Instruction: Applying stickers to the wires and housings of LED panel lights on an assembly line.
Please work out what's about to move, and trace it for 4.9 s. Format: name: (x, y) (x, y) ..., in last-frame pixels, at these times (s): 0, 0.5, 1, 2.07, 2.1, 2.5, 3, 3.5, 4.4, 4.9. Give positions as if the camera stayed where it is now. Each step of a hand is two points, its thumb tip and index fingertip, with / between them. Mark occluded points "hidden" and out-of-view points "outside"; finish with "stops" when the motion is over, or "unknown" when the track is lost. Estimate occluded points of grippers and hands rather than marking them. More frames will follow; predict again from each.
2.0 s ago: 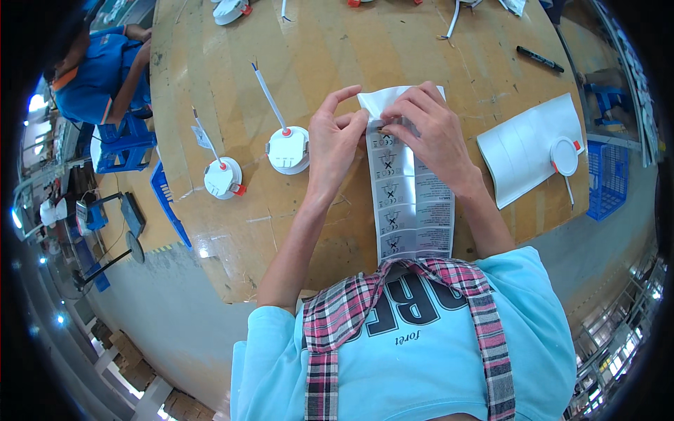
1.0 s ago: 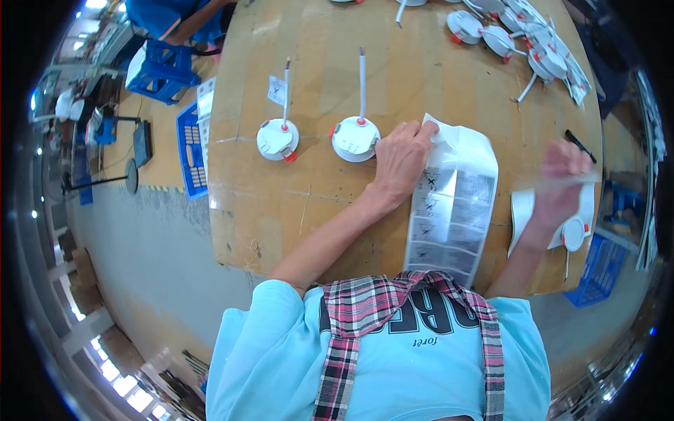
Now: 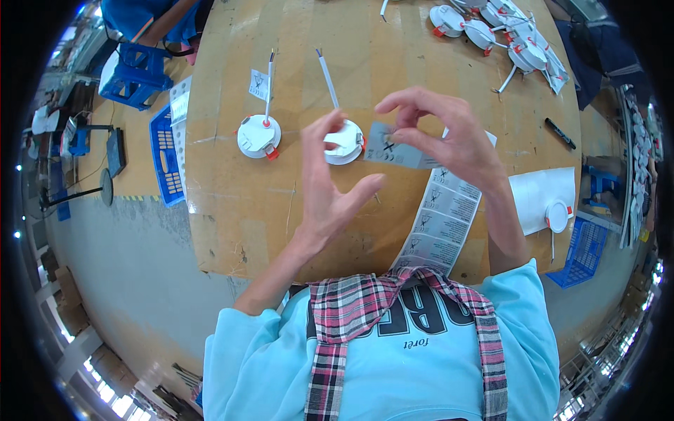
silver printed sticker: (405, 148) (364, 114) (422, 104) (347, 99) (346, 98) (345, 92) (344, 92) (344, 92) (345, 92) (350, 95)
left hand: (383, 172)/(336, 114) (344, 128)/(350, 125) (361, 172)/(341, 133) (326, 95)/(327, 94) (324, 94)/(326, 93) (326, 88)/(326, 90) (321, 91)/(323, 89) (321, 90)/(324, 89) (332, 92)/(327, 87) (338, 98)/(335, 90)
right hand: (396, 138)/(385, 109) (395, 118)/(395, 104) (422, 100)/(428, 92) (377, 92)/(377, 73) (375, 88)/(375, 69) (373, 79)/(373, 58) (371, 78)/(376, 60) (369, 78)/(376, 58) (372, 81)/(381, 61) (390, 68)/(392, 57)

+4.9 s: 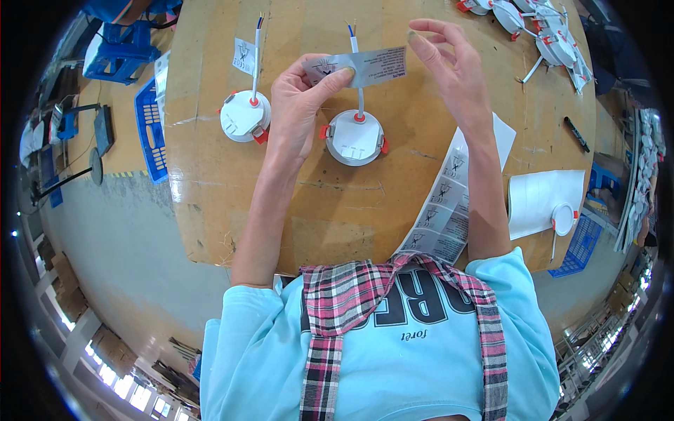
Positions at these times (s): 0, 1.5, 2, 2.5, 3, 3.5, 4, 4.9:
white round LED panel light with wire: (355, 137) (358, 150) (370, 148) (371, 146) (363, 138) (379, 140) (370, 128) (375, 128)
silver printed sticker: (356, 68) (375, 83) (377, 81) (380, 77) (368, 69) (384, 74) (384, 87) (389, 68)
left hand: (342, 72)/(339, 62) (363, 84)/(331, 46) (379, 135)/(370, 119) (379, 128)/(374, 121) (371, 117)/(367, 111) (386, 123)/(383, 113) (353, 43)/(372, 39) (368, 58)/(374, 56)
right hand: (409, 41)/(411, 29) (384, 71)/(383, 72) (387, 70)/(384, 70) (382, 76)/(383, 54) (409, 59)/(427, 19) (399, 64)/(401, 61) (405, 79)/(413, 78) (410, 66)/(413, 64)

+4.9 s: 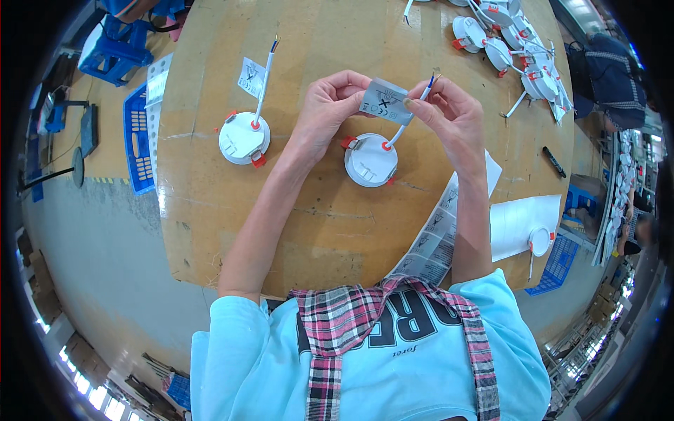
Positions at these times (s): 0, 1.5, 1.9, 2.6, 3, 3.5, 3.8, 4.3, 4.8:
right hand: (409, 103)/(412, 101) (411, 99)/(415, 89) (409, 100)/(415, 89) (409, 97)/(412, 86) (401, 107)/(398, 108) (401, 99)/(397, 103) (403, 96)/(403, 106) (393, 110)/(394, 107) (407, 102)/(404, 109)

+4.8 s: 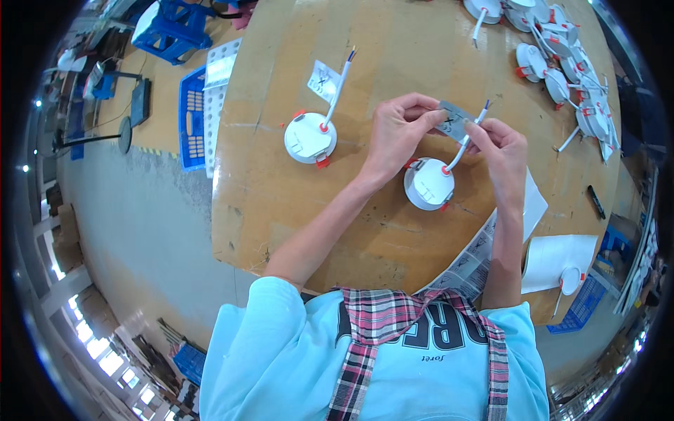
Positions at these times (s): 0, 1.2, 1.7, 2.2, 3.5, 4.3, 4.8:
white round LED panel light with wire: (430, 183) (415, 182) (412, 174) (365, 138) (359, 139) stops
white round LED panel light with wire: (531, 61) (531, 61) (531, 61) (531, 61) (448, 150) (430, 167) (437, 171)
silver printed sticker: (454, 122) (445, 121) (440, 120) (362, 71) stops
left hand: (441, 113)/(440, 109) (433, 110)/(431, 101) (441, 170)/(426, 122) (401, 176)/(415, 153) (469, 156)/(469, 137) (448, 163)/(446, 153) (452, 161)/(446, 132)
right hand: (467, 126)/(463, 131) (452, 132)/(448, 125) (454, 119)/(445, 126) (556, 115)/(559, 108) (519, 130)/(513, 113) (500, 105)/(491, 95) (547, 156)/(544, 140)

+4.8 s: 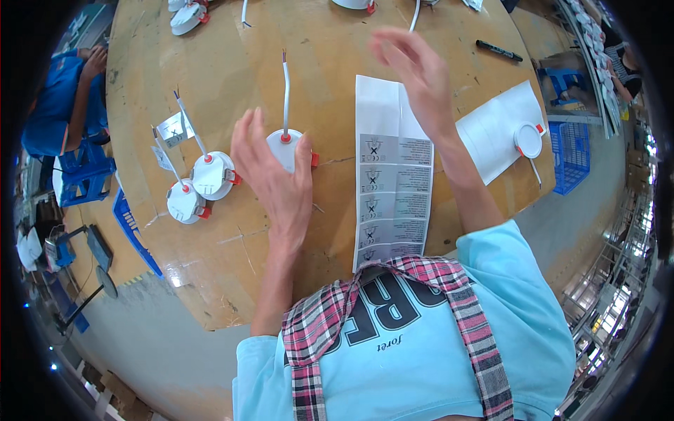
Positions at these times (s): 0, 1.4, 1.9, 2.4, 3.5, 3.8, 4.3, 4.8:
silver printed sticker: (395, 151) (377, 148) (380, 153) (382, 154) (382, 167) (515, 123) (392, 93) (312, 112)
long white backing sheet of silver stickers: (394, 177) (382, 184) (384, 186) (386, 185) (383, 182) (405, 172) (400, 179) (400, 179)
left hand: (294, 132)/(265, 115) (342, 146)/(328, 111) (344, 147)/(333, 108) (353, 148)/(344, 110) (349, 151)/(359, 127) (359, 152)/(364, 125) (291, 107)/(264, 83) (295, 111)/(298, 115)
right hand: (384, 50)/(375, 38) (367, 153)/(372, 143) (371, 154)/(382, 147) (378, 155)/(386, 148) (402, 167)/(407, 157) (534, 109)/(525, 106) (394, 56)/(389, 53) (340, 96)/(336, 82)

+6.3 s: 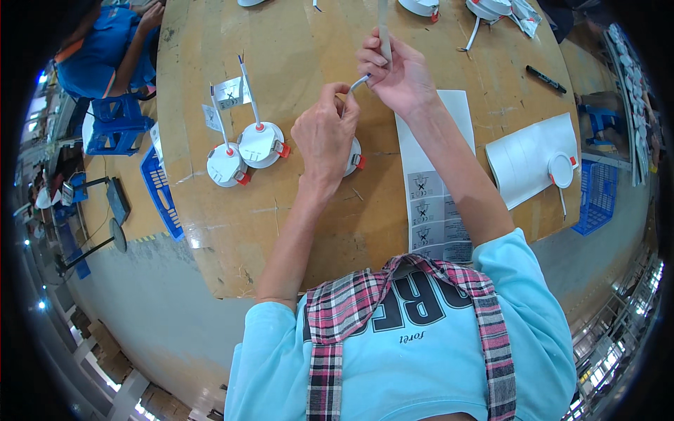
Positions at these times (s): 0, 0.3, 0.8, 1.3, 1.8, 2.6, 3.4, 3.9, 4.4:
silver printed sticker: (384, 32) (408, 13) (360, 55) (376, 110) (363, 101) stops
left hand: (351, 97)/(343, 92) (356, 127)/(344, 116) (353, 134)/(347, 123) (306, 101)/(327, 87) (337, 90)/(338, 93) (335, 85)/(338, 85) stops
right hand: (388, 32)/(378, 35) (414, 20)/(401, 18) (376, 69)/(368, 77) (386, 106)/(383, 104) (379, 97)/(376, 76) (373, 92)/(369, 79) (373, 93)/(369, 87) stops

